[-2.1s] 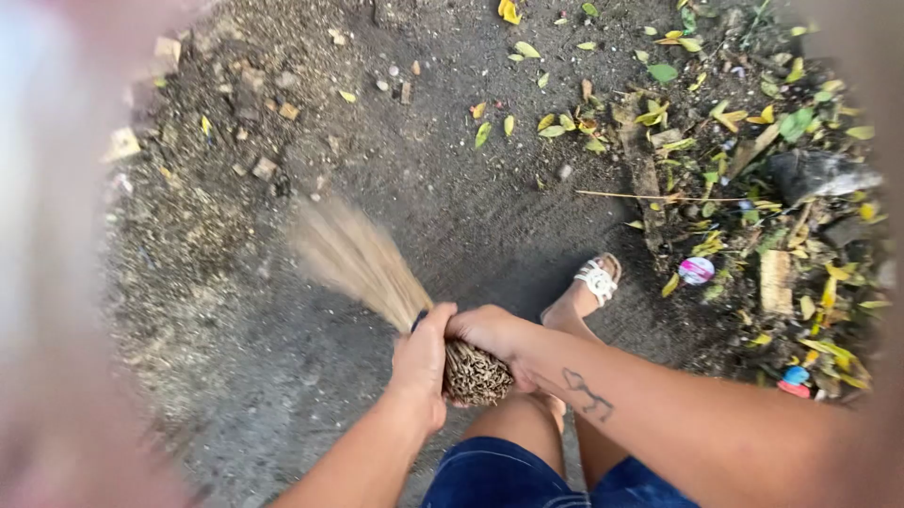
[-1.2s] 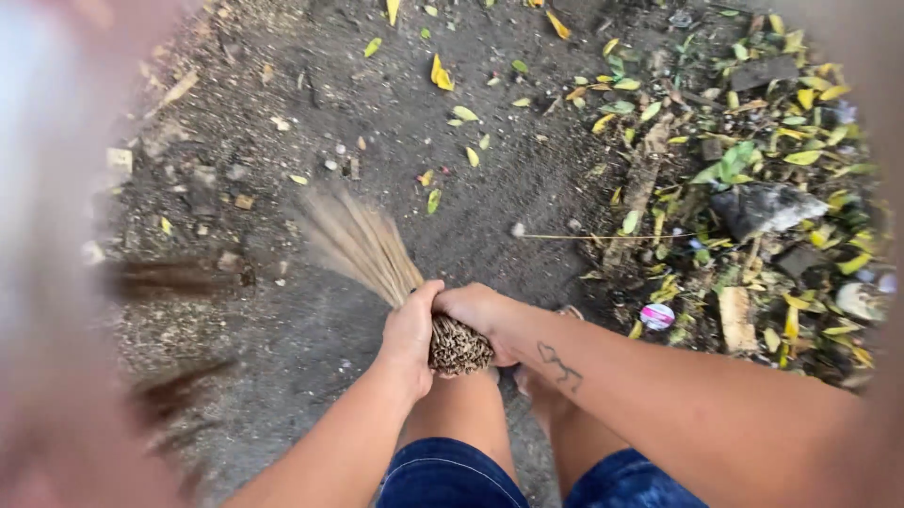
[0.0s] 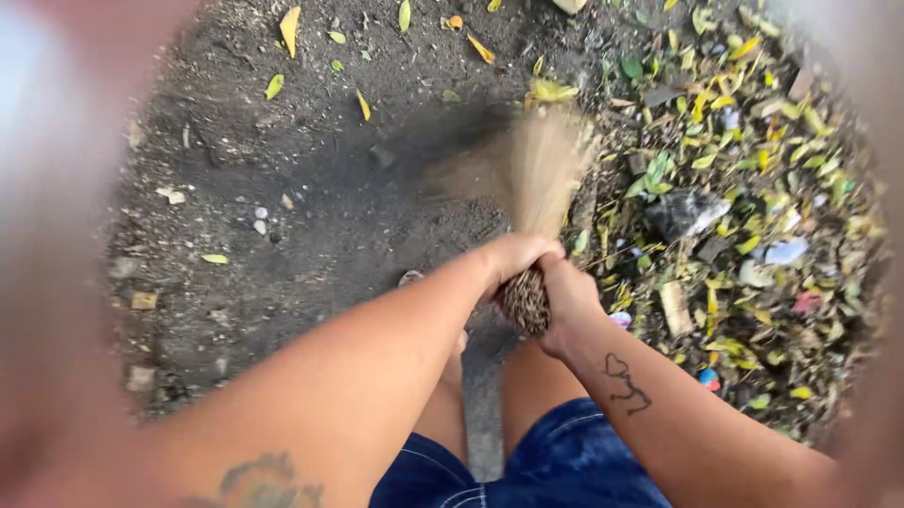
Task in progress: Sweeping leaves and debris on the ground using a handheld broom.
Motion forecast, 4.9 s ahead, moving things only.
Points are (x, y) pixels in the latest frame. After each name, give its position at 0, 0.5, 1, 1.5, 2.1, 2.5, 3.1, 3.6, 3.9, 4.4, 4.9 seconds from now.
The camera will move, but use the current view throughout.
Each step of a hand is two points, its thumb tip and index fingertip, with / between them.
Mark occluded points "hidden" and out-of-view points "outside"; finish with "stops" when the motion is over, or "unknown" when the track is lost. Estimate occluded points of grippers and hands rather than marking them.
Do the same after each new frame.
straw stick broom: (540, 200) (227, 154) outside outside outside outside outside outside outside outside outside
left hand: (563, 249)/(563, 268) (301, 165)/(308, 182) (514, 6)/(518, 45) outside outside outside outside outside outside outside outside/(620, 25)
right hand: (546, 255)/(530, 258) (297, 195)/(295, 222) (479, 9)/(471, 22) outside outside outside outside outside outside outside outside

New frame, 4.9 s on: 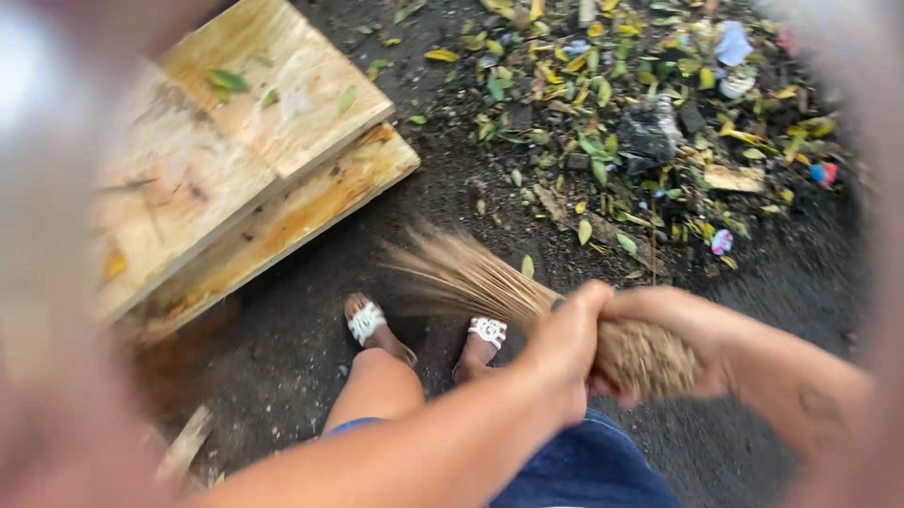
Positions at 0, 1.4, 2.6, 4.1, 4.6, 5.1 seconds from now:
straw stick broom: (516, 296) (499, 34) (504, 190) (730, 346) (749, 31) (792, 220)
pile of leaves and debris: (650, 120) (650, 120) (650, 120) (650, 120) (725, 11) outside
left hand: (602, 289)/(577, 326) (467, 106)/(481, 87) (492, 221)/(482, 242) (711, 363)/(689, 377) (752, 133)/(697, 114) (804, 253)/(764, 265)
right hand: (587, 300)/(574, 341) (444, 71)/(492, 78) (480, 207)/(448, 199) (677, 339)/(662, 324) (759, 116)/(725, 103) (789, 246)/(740, 247)

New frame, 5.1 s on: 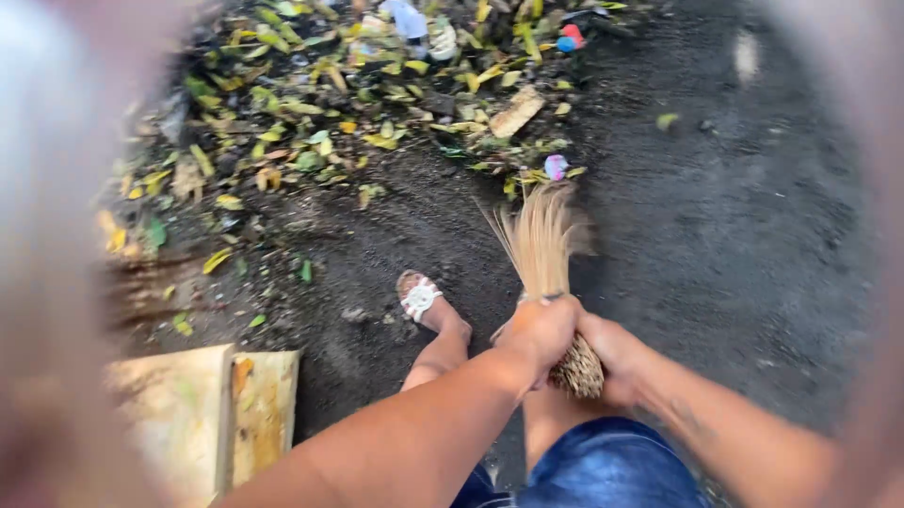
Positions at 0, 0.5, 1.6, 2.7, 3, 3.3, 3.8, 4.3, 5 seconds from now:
straw stick broom: (545, 271) (414, 157) (603, 189) (423, 115) (315, 73) (348, 65) (270, 104) (457, 216) (688, 115)
pile of leaves and debris: (367, 99) (448, 80) (464, 40) (309, 55) (245, 76) (366, 5) (292, 30) (261, 20) (261, 20)
small pale wood block: (517, 111) (517, 111) (517, 111) (517, 111) (406, 27) (349, 10) stops
flat wooden scrap: hidden hidden hidden hidden hidden (441, 58) (388, 58) (390, 68) (390, 68)
left hand: (573, 306)/(562, 321) (514, 234)/(459, 229) (631, 265)/(598, 260) (450, 127)/(464, 146) (353, 90)/(344, 123) (400, 100)/(384, 111) (310, 142)/(317, 160) (452, 254)/(479, 271) (688, 142)/(680, 166)
right hand: (559, 307)/(533, 329) (493, 262)/(468, 195) (626, 274)/(606, 243) (446, 136)/(433, 151) (348, 106)/(336, 108) (388, 123)/(377, 99) (309, 159)/(304, 152) (426, 274)/(413, 283) (660, 153)/(626, 163)

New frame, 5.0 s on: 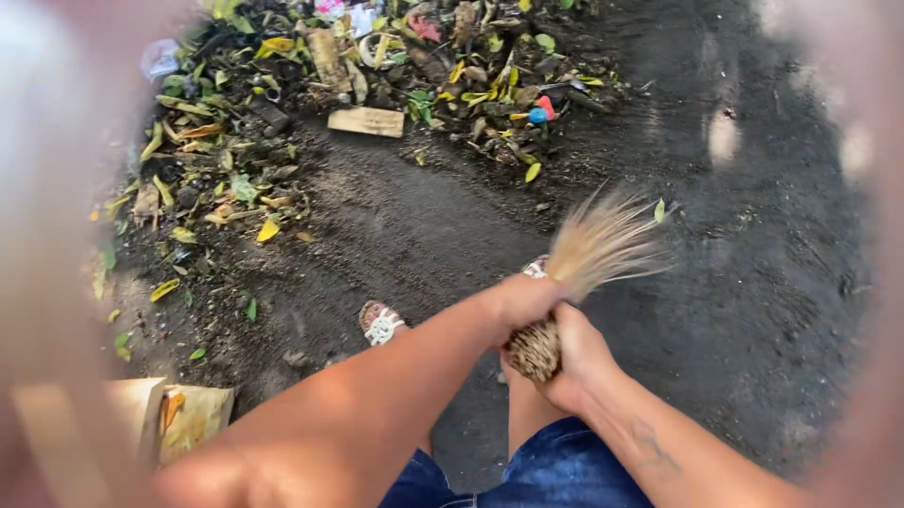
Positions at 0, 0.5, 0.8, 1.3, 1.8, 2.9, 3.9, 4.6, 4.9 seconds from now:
straw stick broom: (576, 265) (556, 113) (788, 220) (509, 104) (501, 135) (284, 44) outside outside (833, 17)
pile of leaves and debris: (339, 92) (484, 36) (572, 22) (491, 12) outside outside outside outside outside
blue and red plastic piece: (541, 111) (541, 111) (541, 111) (606, 26) outside hidden hidden hidden hidden
left hand: (571, 295)/(569, 309) (631, 201)/(576, 195) (788, 239)/(758, 262) (600, 169)/(563, 185) (527, 157)/(540, 167) (329, 76)/(359, 115) (669, 19)/(638, 59) (790, 22)/(770, 66) (886, 31)/(845, 95)
right hand: (544, 301)/(517, 300) (616, 217)/(594, 163) (770, 235)/(722, 240) (592, 198)/(541, 156) (512, 185)/(489, 181) (323, 82)/(308, 102) (664, 32)/(607, 34) (782, 42)/(748, 64) (824, 52)/(784, 74)

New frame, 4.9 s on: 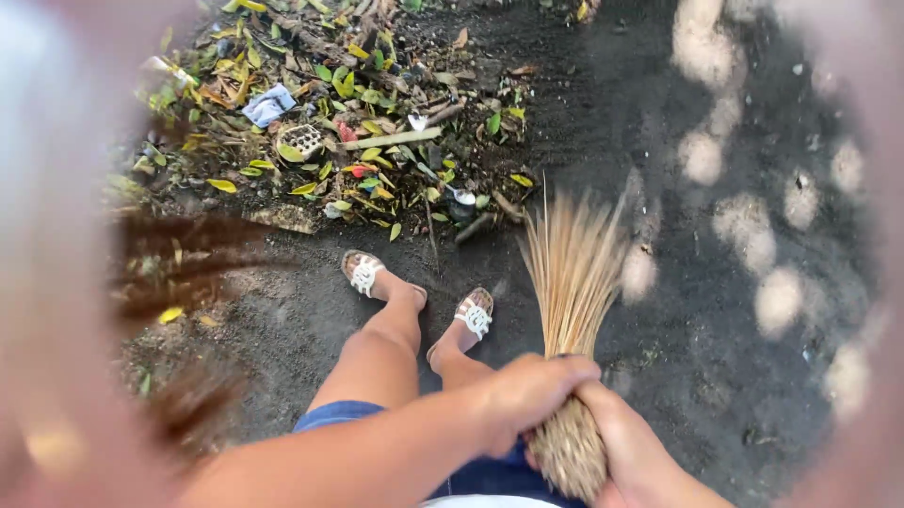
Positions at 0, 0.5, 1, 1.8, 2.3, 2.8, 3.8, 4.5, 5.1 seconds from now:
straw stick broom: (571, 325) (369, 217) (106, 130) (128, 256) (315, 341) (131, 273) (425, 254) (502, 189) (361, 103)
pile of leaves and debris: (325, 127) (325, 127) outside outside (76, 200) outside (174, 114) (174, 114) outside
left hand: (592, 367)/(579, 398) (379, 235)/(398, 254) (166, 182)/(206, 196) (186, 279)/(229, 289) (302, 369)/(325, 378) (183, 378)/(196, 364) (427, 254)/(431, 281) (493, 215)/(496, 237) (398, 157)/(389, 167)
right hand: (556, 359)/(525, 368) (364, 249)/(343, 266) (143, 184)/(145, 181) (178, 293)/(177, 313) (293, 378)/(289, 376) (137, 410)/(188, 339) (401, 259)/(375, 270) (474, 223)/(467, 220) (382, 169)/(373, 161)

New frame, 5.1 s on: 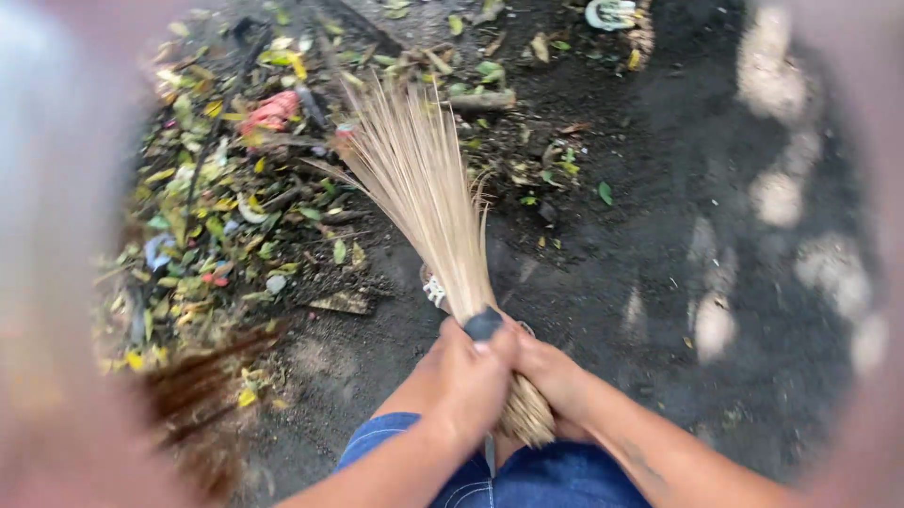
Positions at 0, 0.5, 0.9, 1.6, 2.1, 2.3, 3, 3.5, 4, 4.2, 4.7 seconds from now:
straw stick broom: (455, 261) (475, 213) (367, 138) (446, 145) (534, 155) (566, 243) (498, 219) (407, 161) (377, 116) (557, 102) (551, 101)
pile of leaves and debris: (282, 176) (274, 158) (219, 158) (265, 146) (286, 143) (286, 143) (286, 143) (233, 115) (209, 94) (312, 63) (374, 64)
left hand: (502, 331)/(484, 322) (490, 234)/(480, 248) (410, 187)/(401, 193) (462, 164)/(463, 184) (570, 229)/(531, 234) (573, 253)/(565, 267) (493, 254)/(487, 266) (482, 233)/(466, 230) (442, 170)/(457, 188) (630, 188)/(596, 199) (610, 124)/(610, 148)
right hand: (484, 340)/(468, 316) (480, 232)/(455, 266) (396, 197)/(386, 191) (460, 165)/(437, 199) (556, 243)/(550, 206) (557, 273)/(541, 276) (479, 272)/(483, 263) (469, 265)/(464, 230) (432, 185)/(422, 157) (611, 210)/(605, 169) (601, 139)/(565, 137)

